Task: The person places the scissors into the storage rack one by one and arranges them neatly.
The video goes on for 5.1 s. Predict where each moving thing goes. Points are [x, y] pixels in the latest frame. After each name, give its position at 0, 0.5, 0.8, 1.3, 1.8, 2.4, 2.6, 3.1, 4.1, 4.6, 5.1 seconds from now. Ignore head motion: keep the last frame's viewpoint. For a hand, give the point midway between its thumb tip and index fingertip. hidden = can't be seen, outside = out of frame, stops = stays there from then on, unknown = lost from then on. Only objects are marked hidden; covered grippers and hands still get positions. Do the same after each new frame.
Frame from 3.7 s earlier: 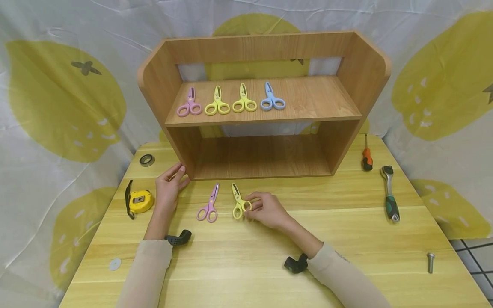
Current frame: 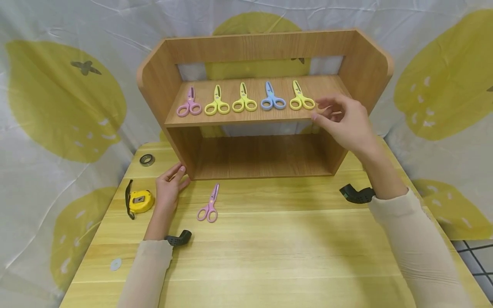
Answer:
pink scissors: [211, 206] [211, 206] [211, 206] [211, 206] [211, 206] [211, 206] [211, 206] [212, 203] [222, 207] [237, 193] [264, 168]
right hand: [309, 109] [287, 153] [262, 173] [227, 200] [213, 210] [206, 215] [205, 216] [208, 214] [220, 212] [235, 200] [265, 178]

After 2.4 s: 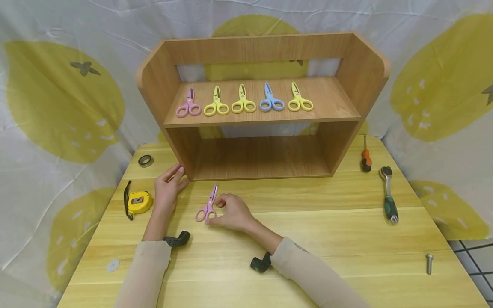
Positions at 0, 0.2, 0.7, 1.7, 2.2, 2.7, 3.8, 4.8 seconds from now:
pink scissors: [210, 206] [210, 206] [211, 204] [221, 208] [235, 193] [263, 168] [330, 95] [326, 98]
right hand: [204, 215] [204, 216] [206, 215] [219, 213] [234, 200] [264, 179] [330, 101] [326, 101]

